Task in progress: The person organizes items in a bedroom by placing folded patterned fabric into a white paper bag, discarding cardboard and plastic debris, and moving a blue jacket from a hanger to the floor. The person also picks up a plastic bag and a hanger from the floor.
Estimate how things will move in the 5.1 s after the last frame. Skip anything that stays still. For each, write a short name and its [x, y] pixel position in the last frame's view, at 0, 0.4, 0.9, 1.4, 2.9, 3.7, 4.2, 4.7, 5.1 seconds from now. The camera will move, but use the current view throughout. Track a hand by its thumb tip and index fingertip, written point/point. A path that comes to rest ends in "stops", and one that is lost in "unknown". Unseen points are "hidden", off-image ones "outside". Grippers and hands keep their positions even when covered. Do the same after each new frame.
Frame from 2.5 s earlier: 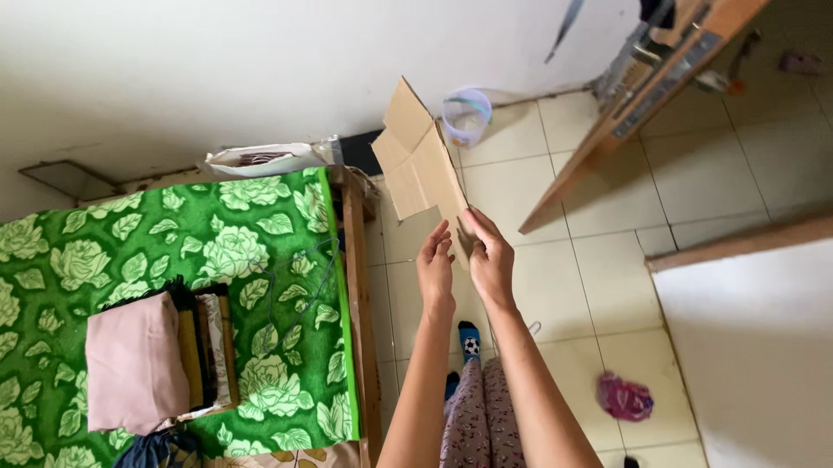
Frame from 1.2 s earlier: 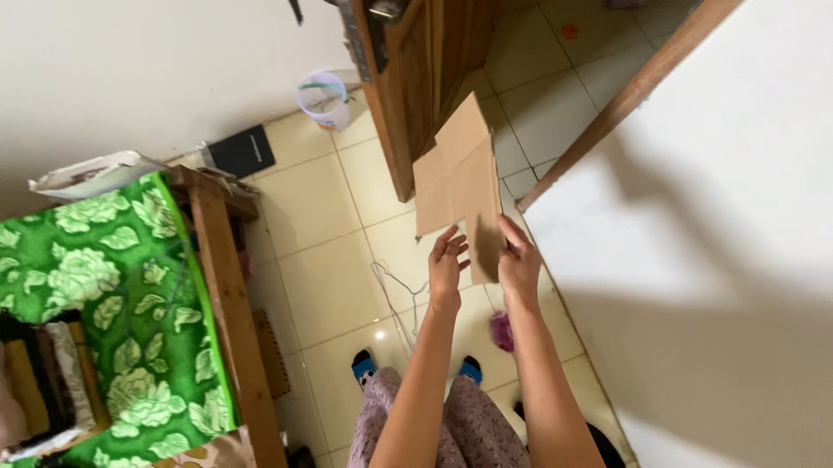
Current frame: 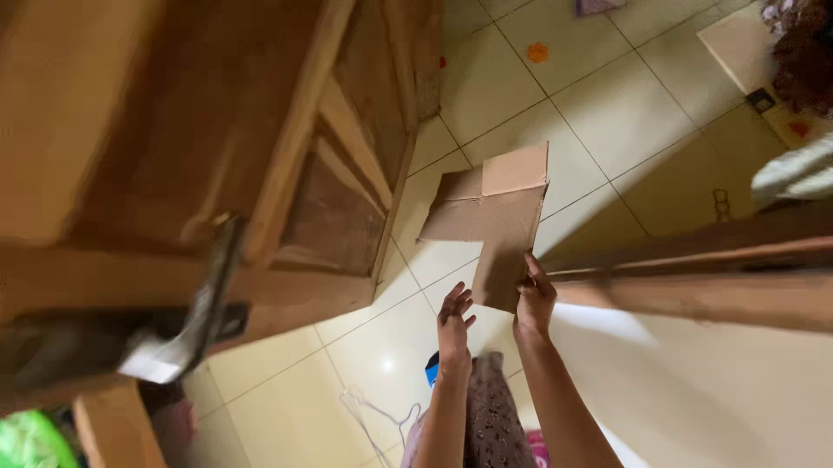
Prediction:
brown cardboard piece: [497, 214] [506, 202] [514, 205] [526, 192] [525, 205] [525, 205] [525, 205] hidden hidden
left hand: [458, 306]/[463, 285] [460, 265]/[464, 256] [455, 250]/[461, 245] [461, 236]/[466, 229] outside outside outside outside outside
right hand: [520, 287]/[527, 255] [507, 257]/[517, 240] [517, 251]/[517, 244] [519, 235]/[520, 236] outside outside outside outside outside

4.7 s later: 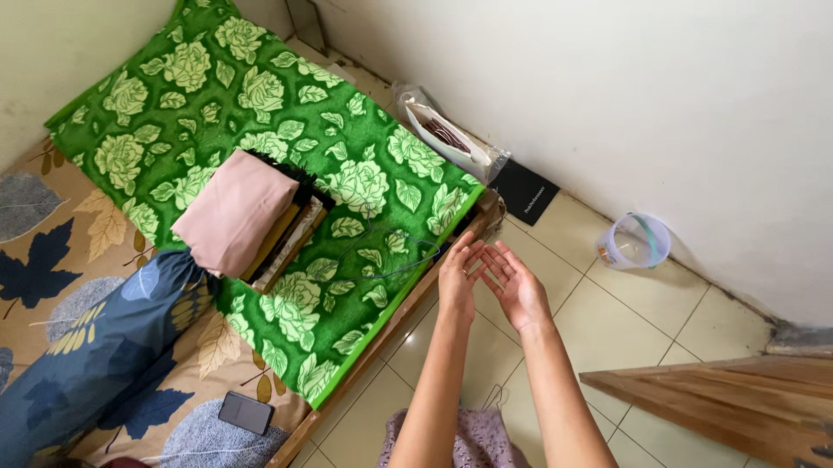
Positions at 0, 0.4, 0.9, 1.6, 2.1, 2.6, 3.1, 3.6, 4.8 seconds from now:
white paper bag: [446, 138] [446, 138] [446, 138] [446, 138] [446, 138] [446, 138] [423, 125] [422, 124] [428, 115]
flat plastic-wrapped board: hidden hidden hidden hidden hidden [395, 122] [395, 122] [388, 126] [399, 153]
left hand: [463, 249]/[470, 233] [472, 211]/[477, 199] [483, 165]/[485, 155] [490, 119]/[486, 113] [476, 109]/[473, 104] [425, 132]/[416, 137] [408, 128]/[416, 130] [405, 129]/[414, 130] [422, 158]/[411, 167]
right hand: [513, 254]/[498, 244] [518, 215]/[504, 209] [524, 159]/[507, 159] [526, 103]/[508, 109] [516, 84]/[500, 94] [458, 111]/[457, 116] [416, 120]/[427, 119] [421, 116]/[428, 117] [431, 107]/[437, 110]

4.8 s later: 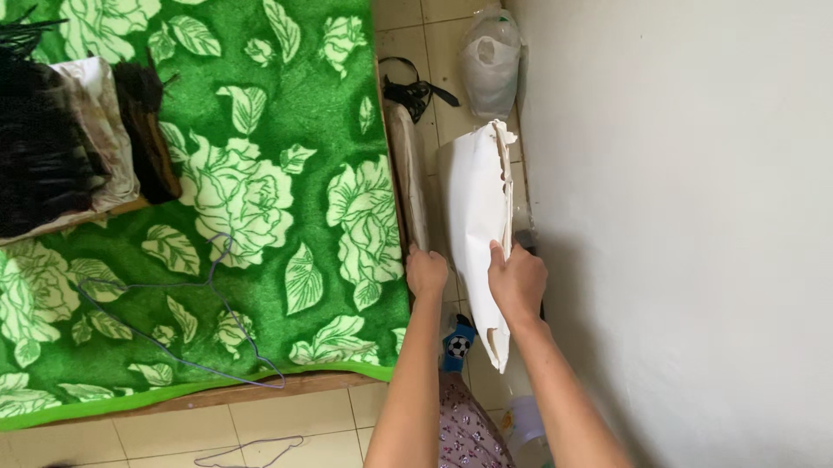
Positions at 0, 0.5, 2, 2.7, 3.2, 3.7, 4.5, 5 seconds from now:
white paper bag: [483, 234] [483, 254] [553, 204] [555, 86] [542, 94] [530, 88] [540, 82] outside
flat plastic-wrapped board: [411, 214] [429, 217] [467, 127] outside outside outside outside outside
left hand: [431, 253]/[410, 244] [444, 263]/[426, 252] [431, 166]/[417, 150] [471, 47]/[451, 31] [460, 37]/[445, 24] [450, 46]/[435, 34] outside outside
right hand: [493, 245]/[501, 249] [495, 260]/[499, 263] [652, 231]/[648, 252] [642, 8]/[642, 52] [608, 18]/[606, 62] outside/[596, 11] outside/[598, 4] outside

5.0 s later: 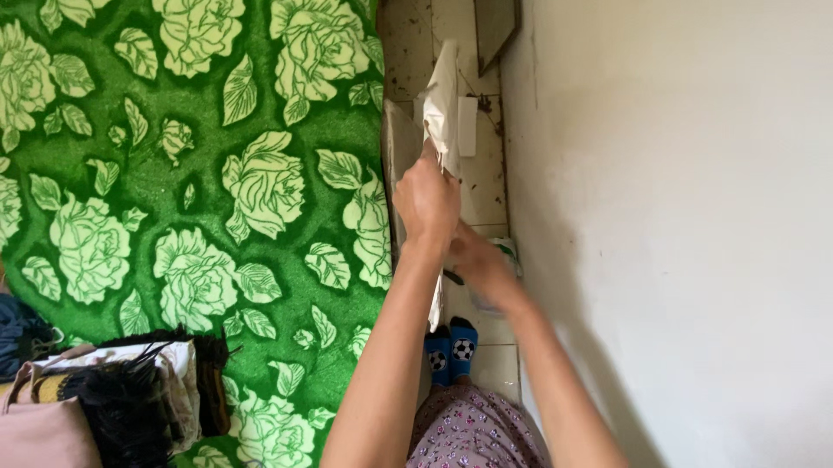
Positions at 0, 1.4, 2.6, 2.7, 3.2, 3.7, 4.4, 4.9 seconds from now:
white paper bag: [441, 175] [456, 196] [420, 181] [418, 184] [409, 181] [421, 206] [430, 265] [430, 265]
white plastic bag with contents: [504, 264] [504, 264] [504, 264] [504, 264] [468, 199] [479, 205] [424, 103] [411, 96]
left hand: [438, 179]/[429, 142] [415, 273]/[405, 256] [452, 225]/[450, 207] [455, 227]/[452, 211] [455, 231]/[454, 219] [433, 198]/[427, 190] [392, 149]/[382, 164] [399, 150]/[389, 163]
right hand: [448, 240]/[447, 210] [454, 224]/[458, 232] [467, 227]/[468, 221] [472, 232]/[473, 231] [482, 238]/[486, 234] [489, 243]/[497, 235] [454, 139]/[461, 126] [423, 142]/[421, 140]

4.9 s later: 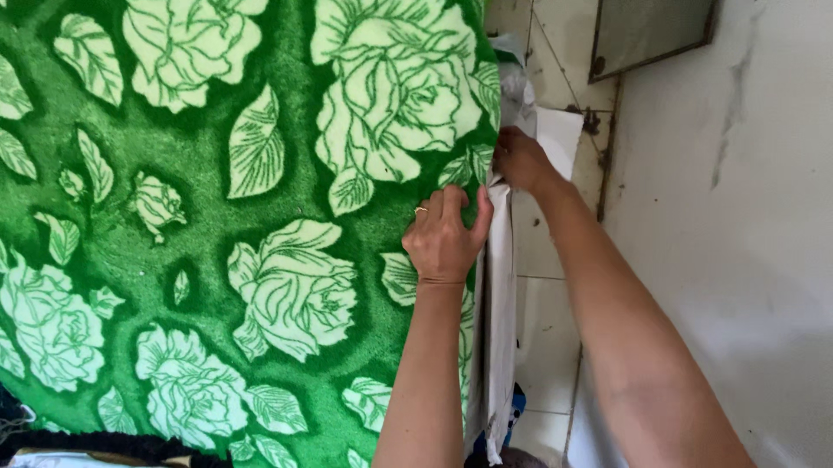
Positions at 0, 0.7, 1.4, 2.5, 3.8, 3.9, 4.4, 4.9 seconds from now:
white plastic bag with contents: [513, 91] [436, 369] stops
crumpled white tissue: [555, 246] [555, 246] [555, 246] [555, 246] [555, 219] [560, 240] [563, 349] [608, 415]
left hand: [478, 186]/[460, 208] [477, 172]/[461, 199] [463, 234]/[451, 246] [516, 432]/[508, 392] [533, 312]/[528, 294] [532, 335]/[527, 316] outside/[543, 444] outside
right hand: [494, 145]/[488, 139] [545, 166]/[538, 159] [522, 308]/[519, 300] [580, 441]/[565, 408] [557, 250]/[558, 234] [568, 284]/[568, 266] outside/[585, 442] outside

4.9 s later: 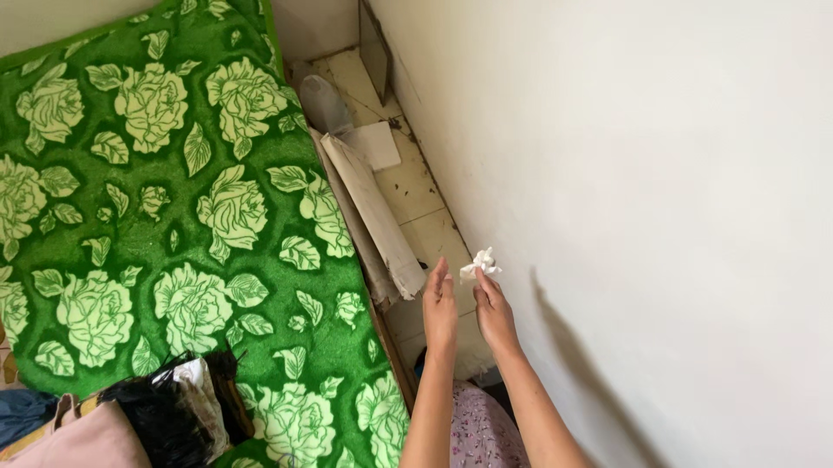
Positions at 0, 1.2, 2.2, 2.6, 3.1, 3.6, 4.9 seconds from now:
crumpled white tissue: [480, 265] outside outside outside outside outside outside
left hand: [447, 275]/[442, 257] outside/[486, 462] outside outside outside outside outside
right hand: [477, 286]/[477, 267] outside/[535, 466] outside outside outside outside outside

